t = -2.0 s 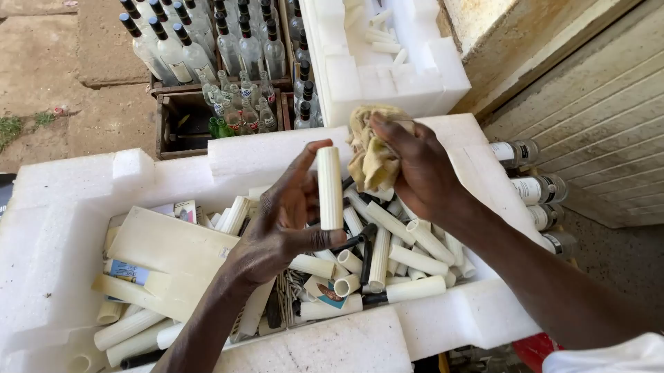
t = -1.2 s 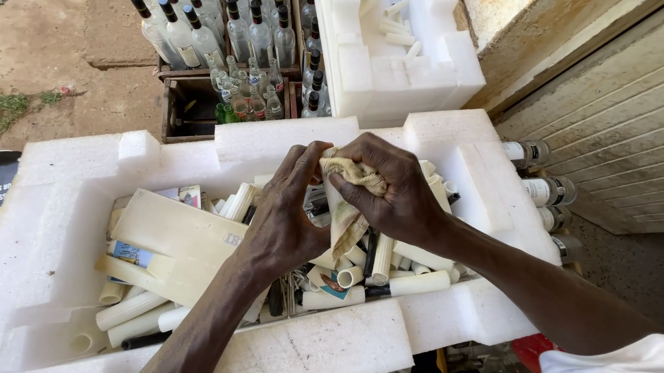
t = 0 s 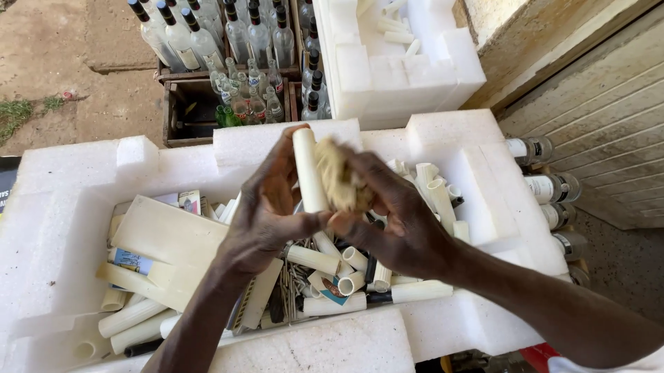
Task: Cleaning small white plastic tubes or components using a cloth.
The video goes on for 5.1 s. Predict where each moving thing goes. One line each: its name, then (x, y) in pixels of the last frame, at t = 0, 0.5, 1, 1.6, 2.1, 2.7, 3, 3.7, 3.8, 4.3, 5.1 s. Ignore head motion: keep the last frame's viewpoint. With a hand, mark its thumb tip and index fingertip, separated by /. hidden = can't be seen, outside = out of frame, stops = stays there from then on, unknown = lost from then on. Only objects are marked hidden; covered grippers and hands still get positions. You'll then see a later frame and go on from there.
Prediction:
beige cleaning cloth: (340, 176) (343, 176) (344, 197) (365, 205) (357, 202) (357, 230) (364, 219) (370, 223) (370, 208) (357, 225) (369, 231)
ribbed white plastic tube: (310, 171) (329, 195) (321, 189) (336, 190) (325, 189) (320, 175) (339, 191) (339, 198) (343, 203) (327, 192) (340, 195)
left hand: (328, 223)/(315, 124) (345, 239)/(319, 149) (331, 232)/(321, 146) (354, 236)/(333, 143) (337, 224)/(319, 149) (340, 217)/(306, 128) (356, 237)/(334, 145) (344, 239)/(333, 156) (346, 247)/(338, 161) (334, 228)/(322, 157) (354, 243)/(342, 151)
right hand: (337, 220)/(333, 141) (338, 217)/(318, 189) (327, 220)/(319, 204) (351, 172)/(321, 171) (329, 194)/(332, 190) (341, 188)/(347, 213) (349, 182)/(319, 183) (331, 188)/(313, 187) (336, 167)/(327, 182) (326, 211)/(357, 224) (346, 186)/(330, 207)

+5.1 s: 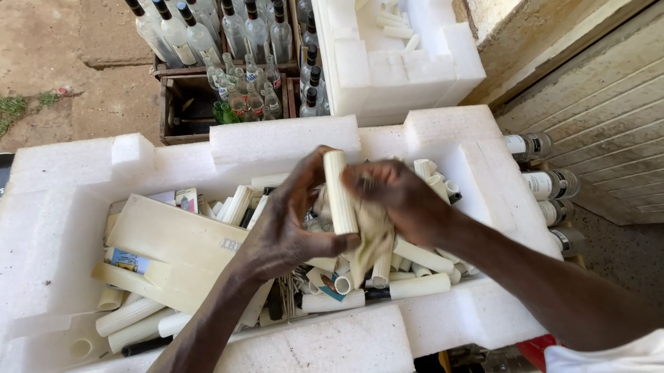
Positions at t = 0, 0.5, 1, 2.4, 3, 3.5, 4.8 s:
beige cleaning cloth: (369, 228) (375, 220) (351, 185) (347, 192) (382, 189) (430, 31) (381, 208)
ribbed white plastic tube: (340, 193) (315, 176) (320, 189) (322, 186) (341, 168) outside (379, 40)
left hand: (354, 240)/(342, 148) (344, 206)/(310, 143) (343, 223)/(319, 145) (336, 190)/(332, 180) (328, 189)/(317, 149) (348, 233)/(353, 198) (352, 210)/(328, 149)
right hand: (346, 183)/(330, 205) (347, 191)/(351, 213) (332, 195)/(330, 190) (325, 203)/(336, 182) (360, 170)/(364, 188) outside/(434, 16) (334, 173)/(327, 178)

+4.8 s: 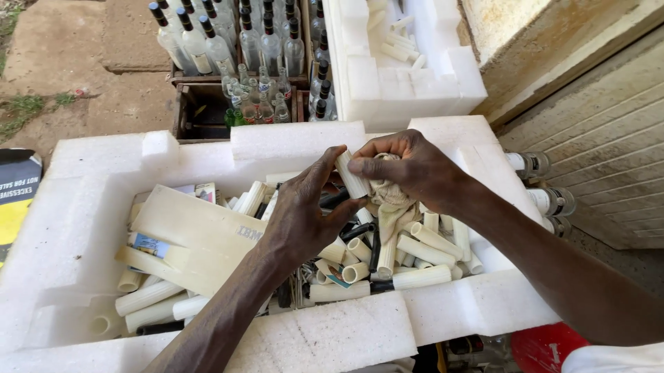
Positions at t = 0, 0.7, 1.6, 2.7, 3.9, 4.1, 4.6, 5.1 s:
beige cleaning cloth: (390, 199) (399, 201) (347, 173) (366, 175) (358, 191) (364, 169) (397, 152) (391, 157)
short ribbed white plastic tube: (352, 175) (358, 182) hidden (338, 191) (337, 191) (344, 200) (349, 191) (346, 191)
left hand: (362, 203)/(343, 145) (364, 212)/(352, 155) (343, 202)/(345, 148) (366, 220)/(347, 173) (362, 226)/(340, 181) (361, 225)/(344, 183) (374, 228)/(352, 175) (372, 224)/(350, 172)
right hand: (349, 165)/(342, 171) (361, 201)/(341, 194) (341, 188)/(335, 157) (354, 202)/(344, 185) (339, 216)/(339, 203) (341, 187)/(347, 173) (406, 122)/(400, 131) (383, 132)/(382, 137)

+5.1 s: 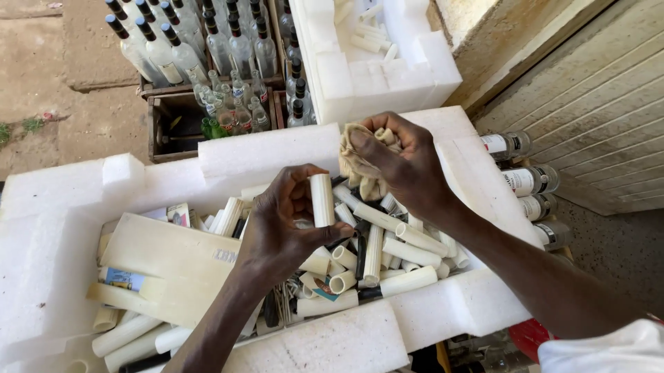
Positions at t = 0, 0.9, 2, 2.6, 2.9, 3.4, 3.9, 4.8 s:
beige cleaning cloth: (365, 161) (353, 149) (337, 207) (353, 158) (350, 184) (344, 214) (350, 173) (379, 129)
short ribbed white plastic tube: (323, 200) (320, 189) (318, 201) (329, 199) (315, 185) (323, 192) (333, 204) (325, 193)
left hand: (353, 231)/(325, 179) (345, 213)/(316, 167) (337, 231)/(317, 182) (354, 230)/(330, 169) (339, 221)/(320, 152) (342, 226)/(330, 164) (341, 229)/(327, 176) (345, 229)/(335, 163)
right hand: (354, 136)/(355, 139) (354, 152)/(347, 131) (313, 231)/(315, 207) (333, 161)/(337, 148) (341, 200)/(321, 167) (332, 212)/(308, 221) (316, 189)/(323, 169) (387, 122)/(364, 122)

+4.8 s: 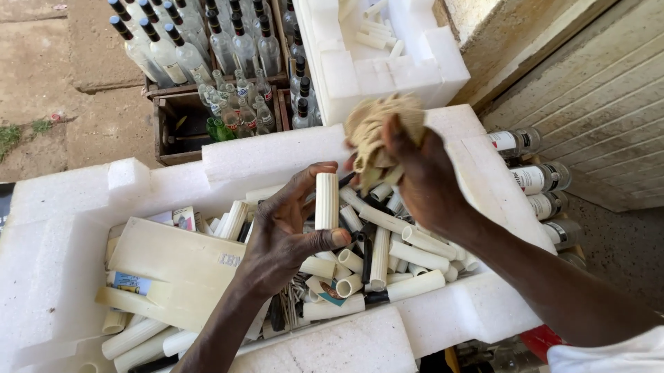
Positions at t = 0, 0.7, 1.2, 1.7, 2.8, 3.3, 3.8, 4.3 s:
beige cleaning cloth: (381, 135) (332, 195) (350, 201) (342, 192) (411, 23) (431, 125) (408, 172) (345, 165)
short ribbed white plastic tube: (327, 201) (324, 197) (322, 195) (314, 191) hidden hidden hidden hidden
ribbed white plastic tube: hidden hidden hidden hidden hidden hidden (368, 176) (287, 182)
left hand: (347, 238)/(336, 170) (336, 235)/(320, 176) (346, 226)/(323, 162) (337, 221)/(320, 169) (337, 230)/(339, 196) (335, 245)/(336, 229) (320, 188)/(328, 174) (275, 166)/(298, 151)
right hand: (388, 128)/(365, 126) (322, 223)/(314, 197) (326, 211)/(320, 200) (312, 217)/(317, 181) outside/(405, 8) (406, 119)/(402, 121) (390, 183)/(380, 166) (306, 175)/(307, 147)

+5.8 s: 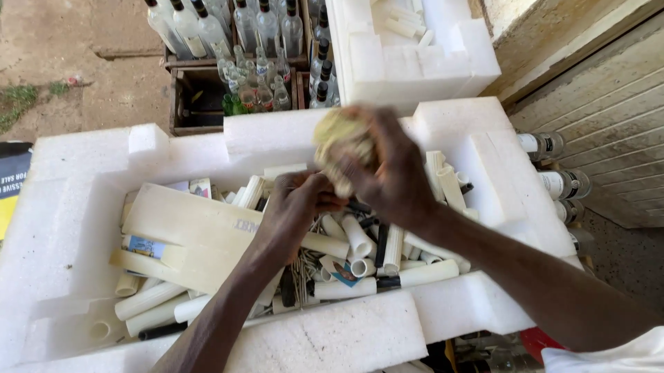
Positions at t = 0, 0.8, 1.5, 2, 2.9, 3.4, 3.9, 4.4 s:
beige cleaning cloth: (344, 147) (389, 126) (335, 160) (345, 129) (355, 129) (409, 94) (359, 123) (358, 128)
ribbed white plastic tube: hidden (341, 193) hidden hidden (339, 168) (353, 159) (357, 166) (345, 171)
left hand: (331, 177)/(344, 186) (322, 172)/(333, 163) (322, 147)/(336, 190) (323, 158)/(338, 159) (331, 173)/(355, 168) (335, 169)/(370, 163) (347, 178)/(367, 165) (351, 188)/(348, 163)
right hand: (336, 153)/(342, 110) (391, 95)/(379, 89) (336, 189)/(331, 134) (336, 159)/(344, 109) (341, 146)/(340, 104) (422, 78)/(403, 75) (348, 115)/(351, 110) (353, 146)/(358, 109)

